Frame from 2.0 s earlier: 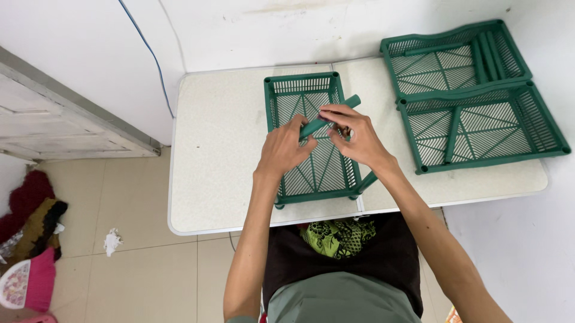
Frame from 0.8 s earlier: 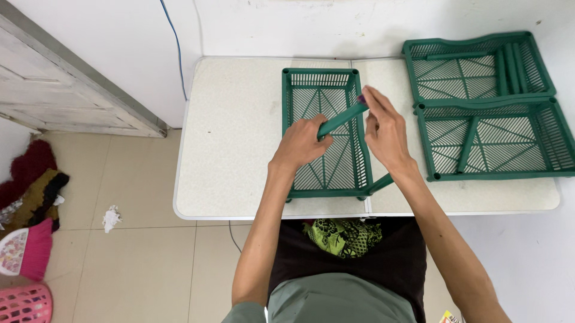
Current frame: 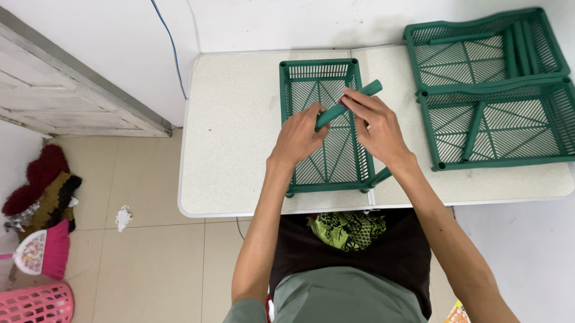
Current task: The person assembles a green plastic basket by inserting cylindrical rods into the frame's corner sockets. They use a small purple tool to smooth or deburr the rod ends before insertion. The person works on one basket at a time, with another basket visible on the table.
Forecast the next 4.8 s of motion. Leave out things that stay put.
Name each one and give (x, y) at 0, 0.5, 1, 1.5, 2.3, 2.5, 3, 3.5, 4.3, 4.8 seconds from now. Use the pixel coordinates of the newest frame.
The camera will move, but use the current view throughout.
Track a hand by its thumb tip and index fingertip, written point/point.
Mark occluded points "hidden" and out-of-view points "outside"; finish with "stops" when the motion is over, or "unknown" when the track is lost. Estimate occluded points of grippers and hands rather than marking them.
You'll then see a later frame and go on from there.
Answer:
green plastic rod: (346, 106) (351, 95) (351, 96) (350, 101) (351, 102) (353, 101) (350, 97) (353, 104) (353, 98) (349, 97)
small purple tool: (343, 102) (342, 99) (356, 88) (352, 92) (341, 104) (364, 88) (343, 101) (352, 102) (369, 84) (343, 98)
left hand: (325, 126)/(323, 117) (332, 122)/(326, 114) (333, 120)/(327, 111) (332, 122)/(326, 109) (333, 123)/(326, 112) (335, 123)/(328, 112) (334, 121)/(326, 111) (335, 124)/(330, 115) (337, 118)/(332, 116) (336, 119)/(332, 107)
right hand: (359, 115)/(344, 98) (360, 110)/(343, 95) (365, 104)/(354, 85) (359, 114)/(351, 85) (358, 117)/(342, 100) (376, 101)/(364, 81) (357, 112)/(342, 96) (365, 107)/(349, 94) (381, 96)/(369, 78) (360, 116)/(342, 95)

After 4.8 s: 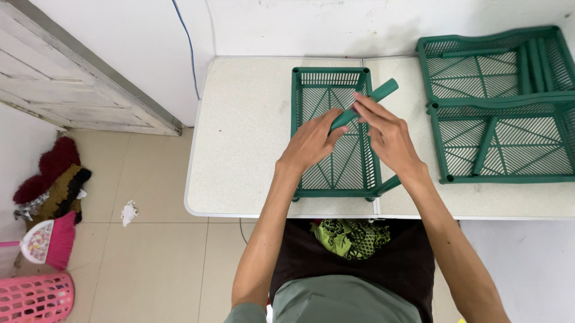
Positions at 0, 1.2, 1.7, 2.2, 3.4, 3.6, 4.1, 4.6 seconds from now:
green plastic rod: (362, 106) (364, 111) (364, 111) (365, 108) (331, 107) (333, 107) (349, 107) (360, 108)
small purple tool: (356, 106) (361, 105) (386, 93) (377, 96) (359, 130) (357, 135) (360, 103) (348, 113)
left hand: (348, 127)/(344, 114) (342, 133)/(343, 119) (344, 132)/(343, 118) (344, 130)/(342, 116) (352, 120)/(337, 118) (348, 125)/(342, 124) (342, 126)/(329, 127) (342, 131)/(338, 123)
right hand: (372, 125)/(354, 104) (377, 116)/(360, 103) (395, 103)/(383, 85) (388, 106)/(376, 89) (347, 135)/(347, 123) (339, 141)/(342, 130) (373, 115)/(364, 96) (360, 121)/(354, 103)

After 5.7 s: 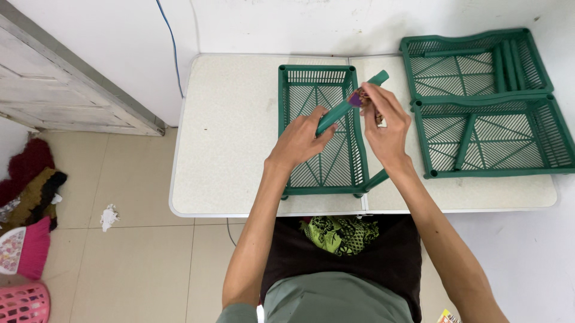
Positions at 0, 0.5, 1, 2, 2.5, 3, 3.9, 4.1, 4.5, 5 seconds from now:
small purple tool: (357, 99) (361, 93) (337, 106) (338, 102) (353, 90) (359, 89) (333, 111) (365, 85) (358, 87) (343, 103)
left hand: (333, 129)/(328, 127) (337, 132)/(329, 126) (335, 126)/(325, 121) (336, 122)/(327, 125) (336, 121)/(330, 117) (330, 128)/(328, 126) (334, 126)/(328, 116) (334, 122)/(328, 114) (334, 121)/(328, 125) (334, 117)/(330, 121)
right hand: (368, 104)/(364, 84) (372, 109)/(363, 91) (348, 122)/(338, 102) (356, 116)/(339, 98) (370, 105)/(357, 82) (371, 105)/(361, 83) (351, 124)/(334, 109) (374, 102)/(367, 80) (371, 104)/(361, 83) (358, 115)/(344, 100)

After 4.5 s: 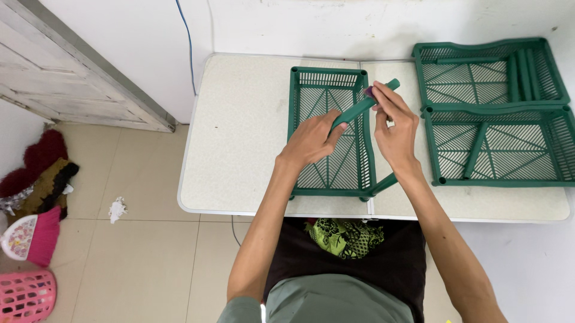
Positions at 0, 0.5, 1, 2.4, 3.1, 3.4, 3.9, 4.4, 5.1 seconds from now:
small purple tool: (369, 92) (353, 106) (352, 108) (360, 100) (371, 95) (343, 117) (359, 101) (374, 95) (360, 98)
left hand: (343, 124)/(337, 128) (344, 120)/(340, 124) (343, 120)/(340, 124) (340, 125)/(338, 122) (341, 140)/(338, 124) (340, 134)/(338, 124) stops
right hand: (382, 108)/(372, 87) (367, 119)/(354, 103) (367, 119)/(354, 104) (374, 121)/(362, 97) (383, 111)/(376, 89) (360, 133)/(346, 115) (369, 118)/(362, 97) (382, 109)/(376, 90) (374, 114)/(362, 94)

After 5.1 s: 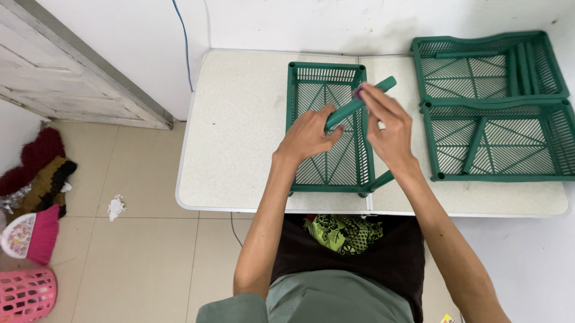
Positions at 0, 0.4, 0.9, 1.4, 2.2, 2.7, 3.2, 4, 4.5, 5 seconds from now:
small purple tool: (359, 92) (364, 88) (364, 87) (347, 101) (352, 95) (369, 86) (356, 97) (350, 99) (344, 102) (360, 85)
left hand: (339, 130)/(333, 125) (343, 122)/(332, 127) (342, 122)/(331, 128) (341, 119)/(332, 116) (339, 114)/(333, 122) (339, 125)/(332, 126) (339, 126)/(334, 125) (342, 123)/(334, 127) (344, 116)/(343, 104) (342, 117)/(336, 116)
right hand: (374, 108)/(362, 89) (379, 104)/(366, 85) (375, 106)/(368, 84) (365, 117)/(350, 98) (365, 111)/(354, 91) (380, 102)/(373, 81) (368, 112)/(358, 95) (361, 118)/(352, 99) (358, 117)/(345, 99) (371, 110)/(363, 84)

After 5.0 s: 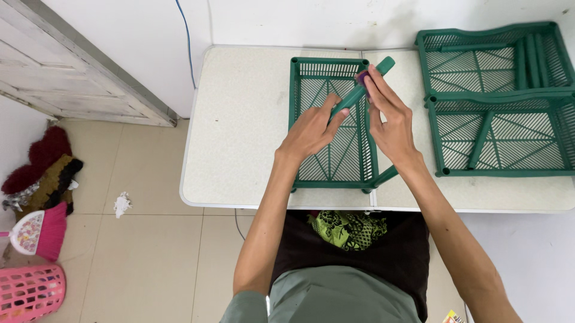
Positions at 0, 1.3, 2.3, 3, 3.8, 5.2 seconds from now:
small purple tool: (363, 78) (347, 98) (367, 86) (364, 89) (353, 97) (353, 97)
right hand: (374, 103)/(365, 77) (362, 115)/(350, 94) (381, 105)/(371, 83) (379, 102)/(367, 87) (370, 111)/(356, 95) (367, 110)/(356, 96)

